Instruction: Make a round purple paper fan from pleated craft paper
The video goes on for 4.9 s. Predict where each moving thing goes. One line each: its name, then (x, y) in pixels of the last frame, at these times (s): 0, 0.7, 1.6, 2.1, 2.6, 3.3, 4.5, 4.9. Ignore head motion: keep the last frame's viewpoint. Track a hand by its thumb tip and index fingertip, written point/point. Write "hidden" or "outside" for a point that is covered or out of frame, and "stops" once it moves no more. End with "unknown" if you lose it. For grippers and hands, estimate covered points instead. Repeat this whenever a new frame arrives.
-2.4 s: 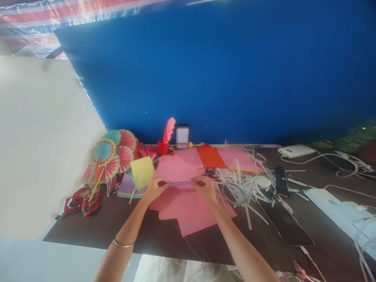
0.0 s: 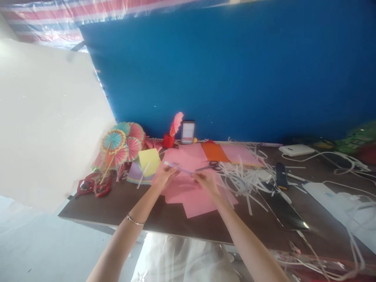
left hand: (177, 168)/(177, 164) (179, 169)/(177, 166) (166, 161)/(168, 160) (182, 171)/(182, 168) (170, 161)/(173, 161) (177, 167)/(177, 165) (170, 163)/(169, 162) (163, 160)/(162, 156)
right hand: (193, 173)/(192, 177) (190, 175)/(189, 177) (189, 176)/(189, 180) (185, 177)/(185, 176) (188, 176)/(187, 178) (189, 175)/(187, 176) (193, 174)/(191, 175) (196, 174)/(194, 173)

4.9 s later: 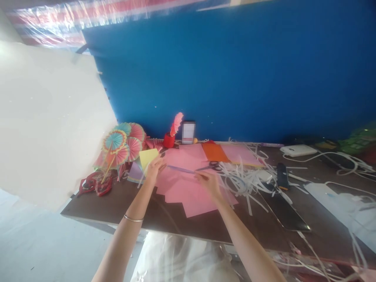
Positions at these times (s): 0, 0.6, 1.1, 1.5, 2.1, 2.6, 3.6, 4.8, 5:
pleated purple paper strip: (182, 170) (193, 164) (188, 168) (190, 169) (195, 166) (200, 164) stops
purple paper sheet with yellow and blue edges: (136, 172) (136, 172) (139, 172) (140, 172) (127, 165) (160, 158) (183, 173) (221, 156) (224, 156)
left hand: (163, 160)/(162, 156) (141, 166)/(142, 162) (137, 176)/(136, 171) (130, 169)/(132, 165) (113, 165)/(115, 161) (143, 155)/(140, 151) unknown
right hand: (196, 174)/(194, 173) (201, 173)/(196, 170) (199, 179)/(188, 175) (193, 179)/(187, 178) (200, 177)/(192, 174) (204, 174)/(198, 172) (198, 183)/(190, 173) (220, 166)/(220, 164) (221, 165)/(221, 164)

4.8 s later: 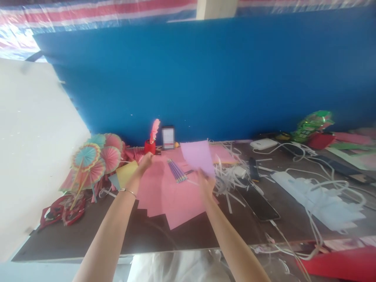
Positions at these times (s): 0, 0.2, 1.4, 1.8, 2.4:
purple paper sheet with yellow and blue edges: (197, 158) (200, 158) (188, 159) (184, 161) (185, 160)
left hand: (155, 158)/(154, 162) (150, 155)/(152, 156) (156, 171)/(157, 169) (190, 183)/(193, 182) (184, 182)/(185, 182)
right hand: (198, 168)/(199, 166) (199, 167)/(200, 166) (190, 170)/(190, 167) (187, 171)/(186, 173) (188, 170)/(187, 168)

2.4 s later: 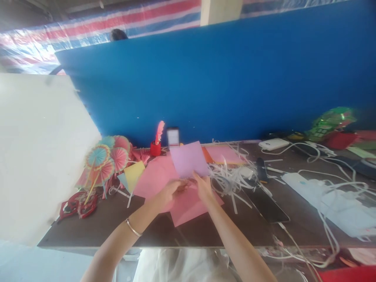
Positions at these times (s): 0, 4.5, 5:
purple paper sheet with yellow and blue edges: (189, 161) (163, 175) (165, 186)
right hand: (193, 170)/(191, 168) (180, 183)/(172, 179) (183, 189)/(171, 185)

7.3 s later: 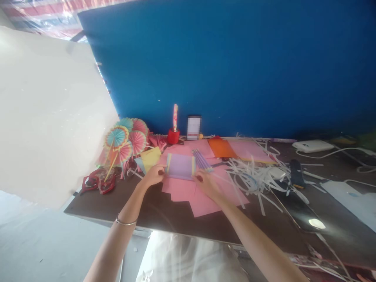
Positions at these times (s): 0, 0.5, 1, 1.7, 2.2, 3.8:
left hand: (166, 174)/(163, 177) (167, 173)/(163, 176) (165, 174)/(162, 177) (165, 175)/(163, 177) (165, 175)/(167, 174) (167, 173)/(173, 169)
right hand: (194, 175)/(197, 181) (194, 176)/(198, 181) (194, 177)/(198, 182) (195, 178)/(196, 182) (183, 185)/(179, 177) unknown

